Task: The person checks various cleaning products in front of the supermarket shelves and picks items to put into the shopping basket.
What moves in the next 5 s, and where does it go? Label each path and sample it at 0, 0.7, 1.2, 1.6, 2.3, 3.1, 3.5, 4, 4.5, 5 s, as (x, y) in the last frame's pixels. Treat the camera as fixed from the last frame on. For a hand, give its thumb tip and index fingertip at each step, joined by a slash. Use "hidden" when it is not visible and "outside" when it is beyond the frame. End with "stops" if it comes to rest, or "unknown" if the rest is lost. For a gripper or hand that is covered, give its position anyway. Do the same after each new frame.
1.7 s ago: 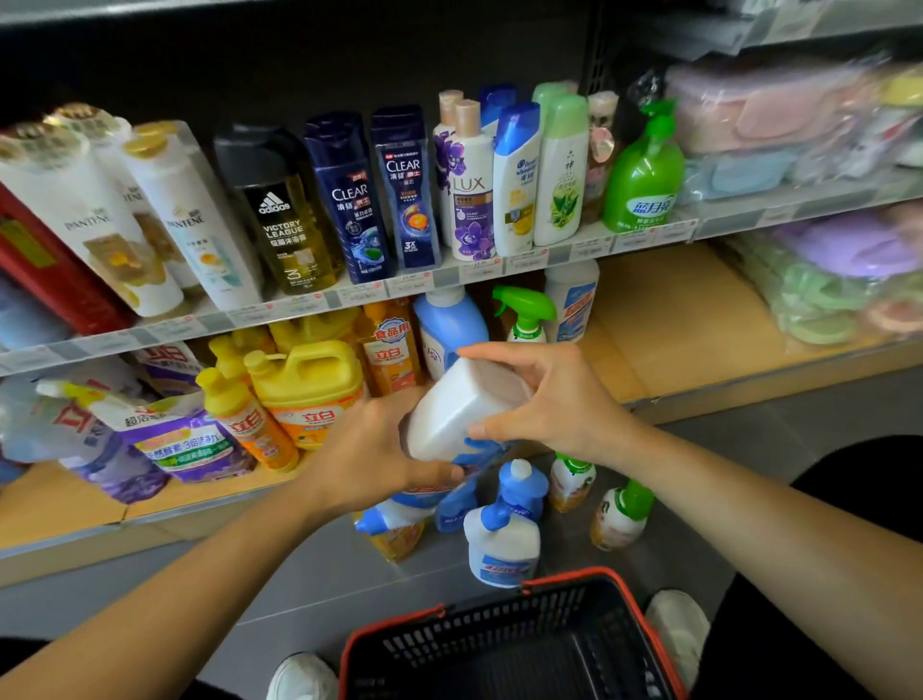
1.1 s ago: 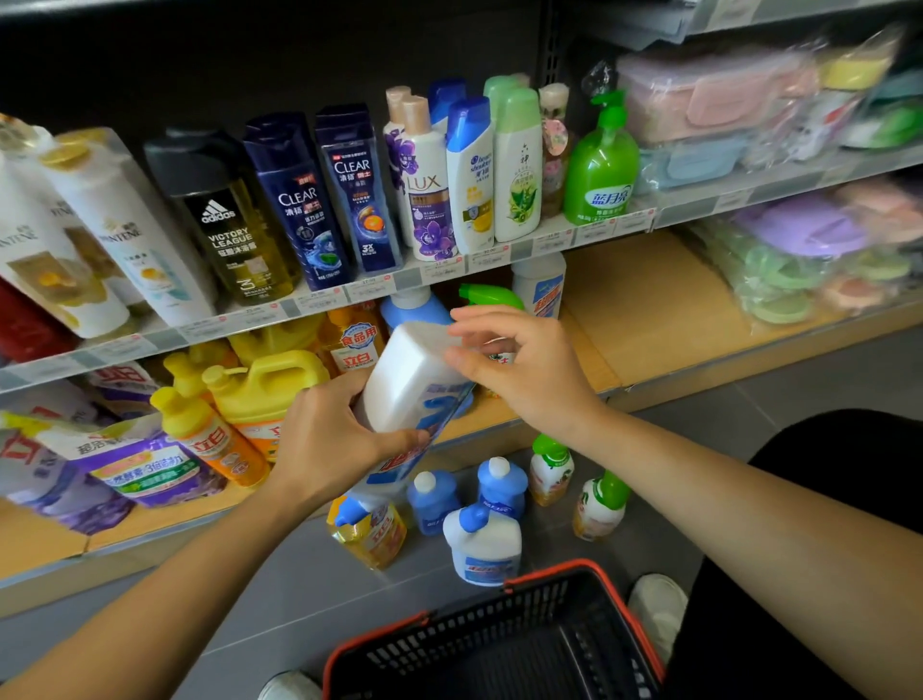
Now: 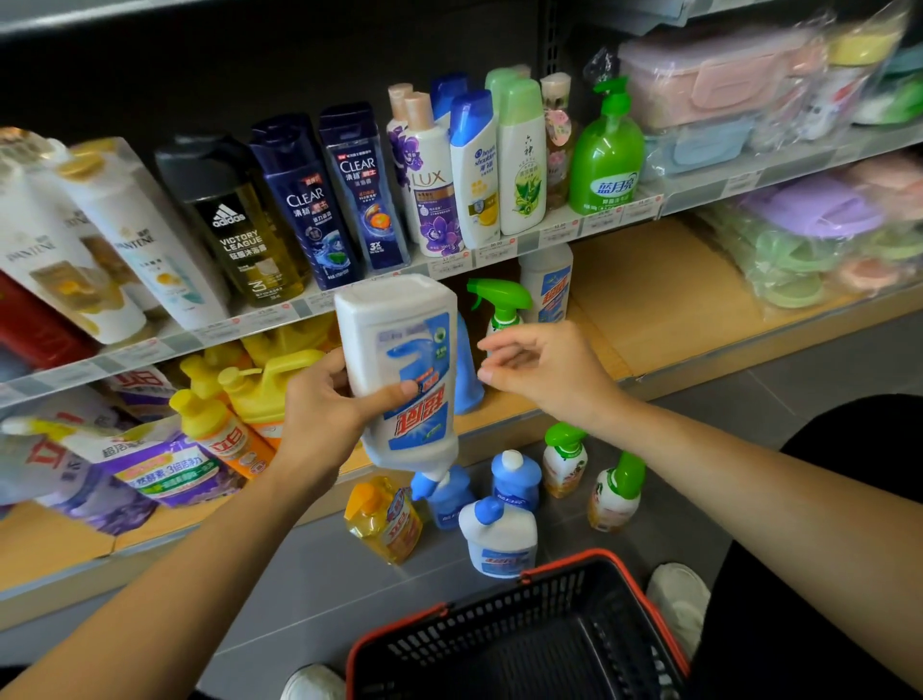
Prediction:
white toilet cleaner bottle with blue cap: (405, 375) (433, 341) (558, 341) (572, 327) (538, 310) (582, 293) (573, 305) (604, 302) (599, 326) (618, 316)
white toilet cleaner bottle with blue cap: (547, 284) (547, 284) (547, 284) (547, 284) (547, 284) (557, 276) (557, 285) (604, 298) (680, 300) (575, 393)
left hand: (408, 389)/(390, 351) (414, 334)/(424, 333) (463, 386)/(466, 373) (465, 385)/(461, 333) (475, 370)/(463, 325) (517, 310)/(509, 287) (483, 316)/(474, 294) (544, 310)/(538, 289) (534, 334)/(530, 270) (563, 409)/(537, 357)
right hand: (480, 375)/(479, 343) (530, 376)/(513, 376) (592, 310)/(590, 292) (573, 311)/(580, 285) (536, 311)/(533, 286) (558, 293)/(572, 261) (543, 292)/(567, 262) (585, 318)/(595, 283) (645, 314)/(667, 281) (553, 380)/(555, 341)

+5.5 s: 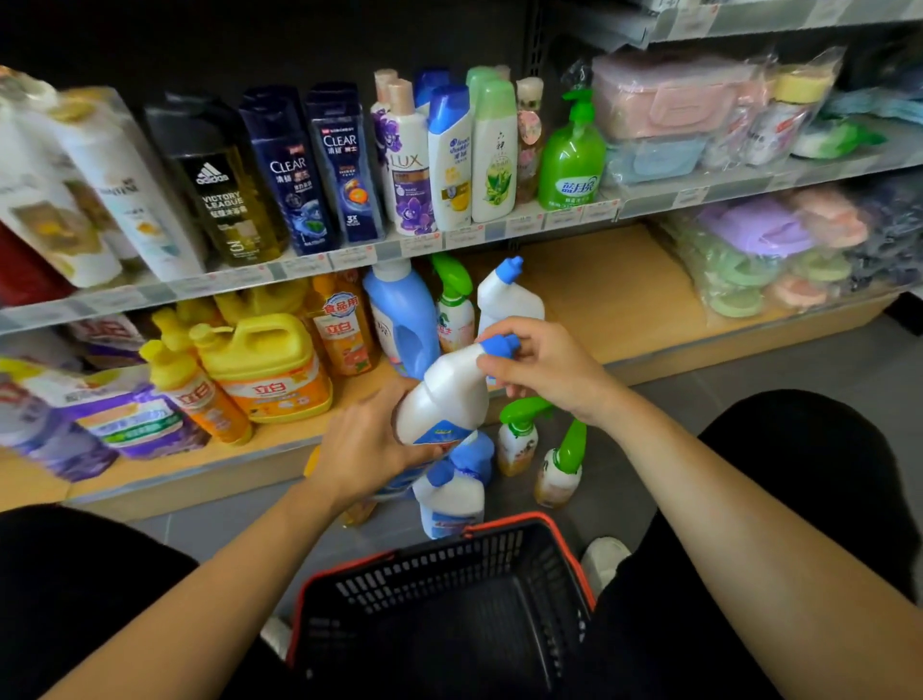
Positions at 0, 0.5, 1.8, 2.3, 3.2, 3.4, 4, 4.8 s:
white toilet cleaner bottle with blue cap: (444, 407) (441, 422) (432, 400) (422, 411) (391, 361) (394, 393) (392, 369) (427, 359)
left hand: (448, 448)/(425, 388) (454, 448)/(436, 382) (448, 431)/(432, 368) (447, 432)/(435, 376) (400, 371)/(373, 373) (428, 426)/(406, 343) (426, 413)/(393, 357) (425, 405)/(396, 347)
right hand: (478, 364)/(478, 348) (496, 315)/(512, 350) (496, 314)/(489, 333) (494, 335)/(487, 288) (463, 392)/(467, 340) (455, 411)/(448, 353) (454, 369)/(441, 320) (497, 333)/(480, 306)

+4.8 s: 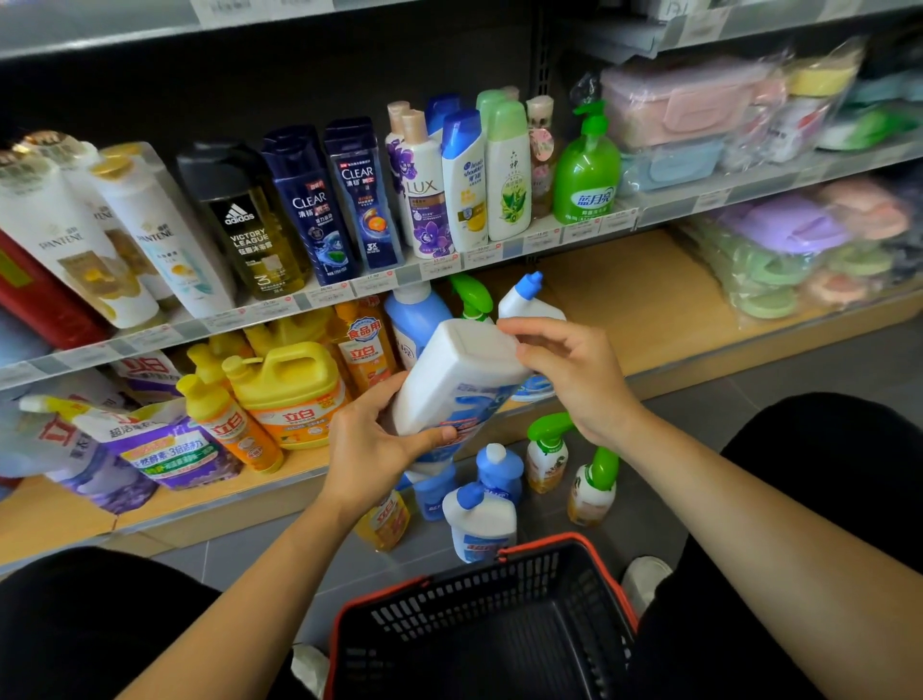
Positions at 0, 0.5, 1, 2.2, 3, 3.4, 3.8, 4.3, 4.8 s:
white toilet cleaner bottle with blue cap: (529, 310) (529, 310) (529, 310) (529, 310) (543, 331) (552, 317) (548, 315) (536, 281) (536, 281)
white toilet cleaner bottle with blue cap: (454, 387) (432, 380) (401, 368) (569, 434) (625, 287) (638, 279) (630, 282) (593, 286) (577, 271)
left hand: (452, 427)/(421, 369) (436, 415)/(411, 361) (401, 381)/(391, 354) (489, 424)/(485, 406) (525, 345)/(531, 263) (535, 318)/(532, 257) (580, 345)/(538, 307) (583, 346)/(543, 307) (571, 326)/(537, 302)
right hand: (521, 349)/(503, 323) (510, 357)/(506, 339) (487, 468)/(474, 434) (587, 351)/(588, 322) (614, 320)/(598, 297) (621, 314)/(601, 290) (609, 307)/(629, 272) (584, 321)/(595, 313) (576, 317)/(579, 293)

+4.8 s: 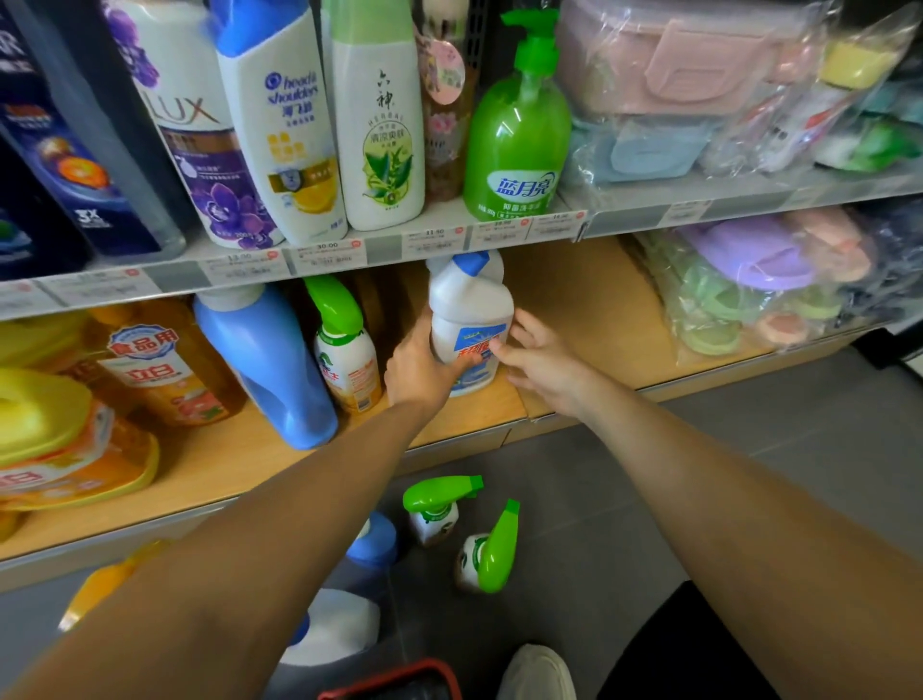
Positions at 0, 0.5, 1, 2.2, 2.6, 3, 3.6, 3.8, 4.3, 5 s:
white toilet cleaner bottle with blue cap: (470, 326) (442, 298) stops
white toilet cleaner bottle with blue cap: (332, 628) (332, 628) (332, 628) (311, 607) (355, 443) (470, 357) (459, 383) (482, 358) stops
small blue bottle with white cap: (276, 558) (276, 558) (276, 558) (262, 555) (240, 481) (262, 443) (216, 442) (202, 437) (219, 448) (223, 443)
spray bottle with green trigger: (346, 351) (346, 351) (346, 351) (346, 351) (346, 351) (346, 351) (346, 351) (346, 351) (354, 345) (380, 334)
left hand: (480, 355)/(440, 314) (392, 486)/(398, 457) (346, 509)/(343, 492) (256, 573)/(275, 511) (225, 495)/(231, 420) (244, 450)/(241, 387) (202, 447)/(202, 383) (192, 449)/(192, 388) (211, 455)/(211, 398) (214, 443)/(215, 383)
right hand: (486, 348)/(495, 310) (450, 483)/(447, 441) (443, 513)/(440, 484) (270, 610)/(279, 579) (340, 348)/(347, 340) (454, 308)/(458, 296) (400, 337)/(431, 308) (334, 386)/(368, 346) (343, 362)/(368, 327) (375, 355)/(404, 348)

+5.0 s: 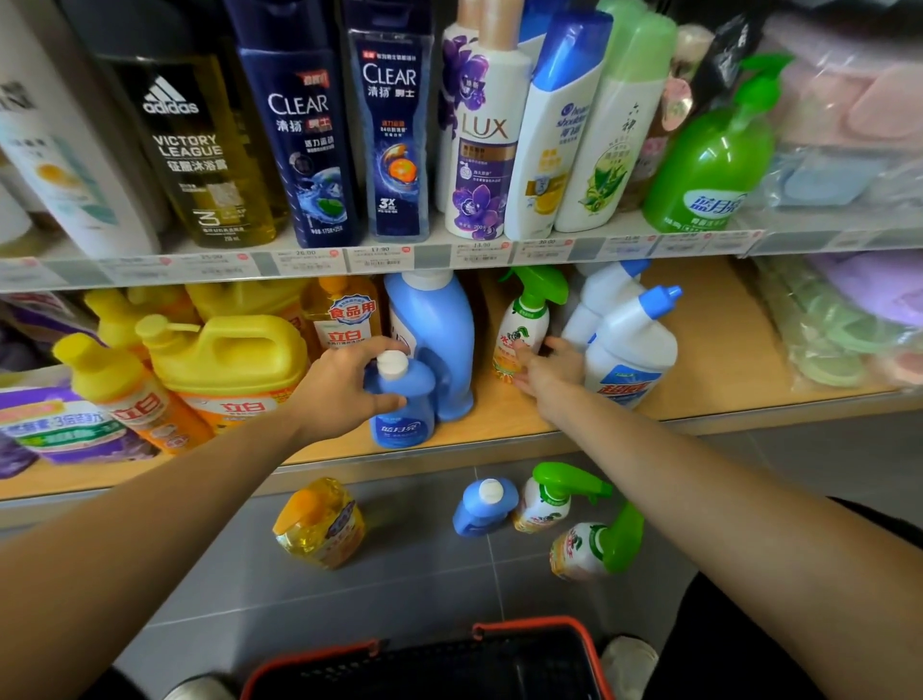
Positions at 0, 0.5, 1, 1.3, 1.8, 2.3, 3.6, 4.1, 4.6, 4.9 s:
small blue bottle with white cap: (401, 401) (401, 399) (400, 400) (404, 396) (416, 379) (428, 373) stops
small blue bottle with white cap: (485, 507) (485, 507) (485, 507) (485, 507) (485, 507) (482, 509) (503, 379) stops
large blue detergent jug: (434, 335) (434, 335) (433, 333) (446, 324) (451, 308) stops
spray bottle with green trigger: (522, 326) (518, 311) (539, 298) stops
spray bottle with green trigger: (545, 498) (545, 498) (545, 498) (545, 498) (545, 498) (545, 498) (545, 498) (545, 498) (545, 500) (518, 501)
spray bottle with green trigger: (591, 548) (591, 548) (591, 548) (591, 548) (591, 548) (591, 548) (591, 548) (591, 548) (613, 536) (611, 469)
yellow dish soap bottle with orange pump: (320, 524) (320, 524) (320, 524) (320, 524) (320, 524) (324, 531) (422, 521) stops
left hand: (402, 399)/(405, 350) (403, 399)/(405, 347) (402, 399)/(396, 352) (404, 393)/(400, 346) (416, 376)/(404, 328) (340, 519)/(327, 474) (418, 512)/(426, 482) (530, 495)/(536, 452) (539, 500)/(546, 468) (515, 492)/(517, 466)
right hand: (515, 345)/(536, 342) (508, 348)/(531, 329) (447, 373)/(465, 352) (500, 331)/(507, 311) (482, 395)/(492, 341) (503, 503)/(486, 485) (526, 392)/(515, 333) (592, 517)/(637, 488) (633, 528)/(625, 507) (626, 436)/(614, 413)

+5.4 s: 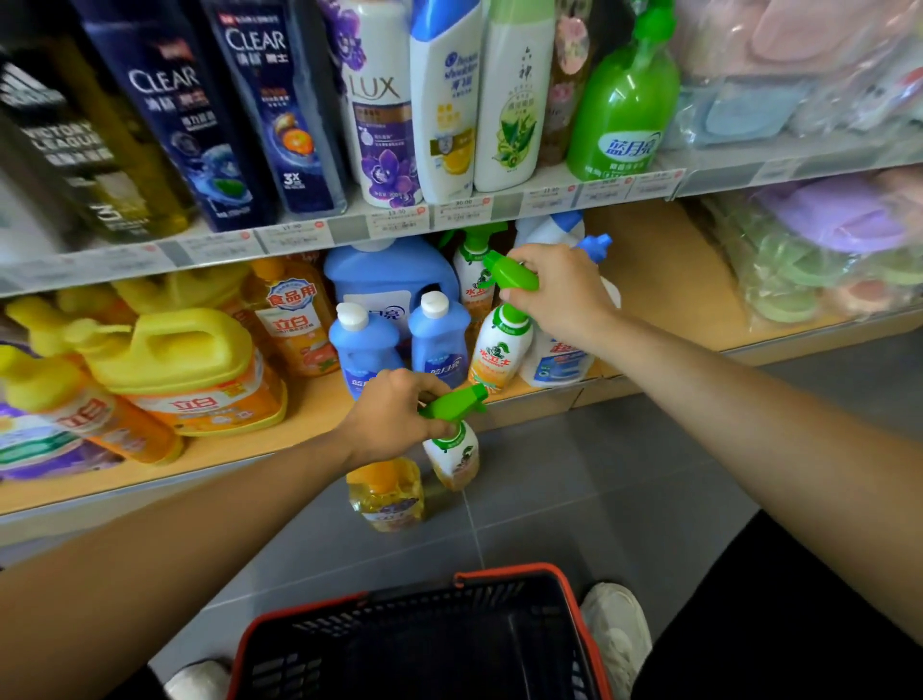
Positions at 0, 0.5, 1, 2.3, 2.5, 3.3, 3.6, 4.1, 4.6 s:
spray bottle with green trigger: (453, 445) (430, 440) (429, 428) (460, 366) (476, 357) (495, 352) (499, 349) (499, 332) (498, 306)
spray bottle with green trigger: (502, 335) (491, 327) (483, 322) (494, 257) stops
left hand: (454, 430)/(454, 401) (430, 426)/(432, 398) (434, 397)/(427, 373) (466, 314)/(453, 300) (462, 293)/(452, 296) (485, 293)/(480, 269) (479, 298)/(476, 271) (480, 288)/(478, 254) (342, 339)/(351, 317)
right hand: (500, 289)/(505, 265) (512, 302)/(511, 259) (498, 334)/(494, 282) (463, 374)/(466, 338) (490, 343)/(491, 294) (513, 336)/(537, 308) (489, 380)/(514, 357) (488, 357)/(507, 354) (448, 349)/(460, 352)

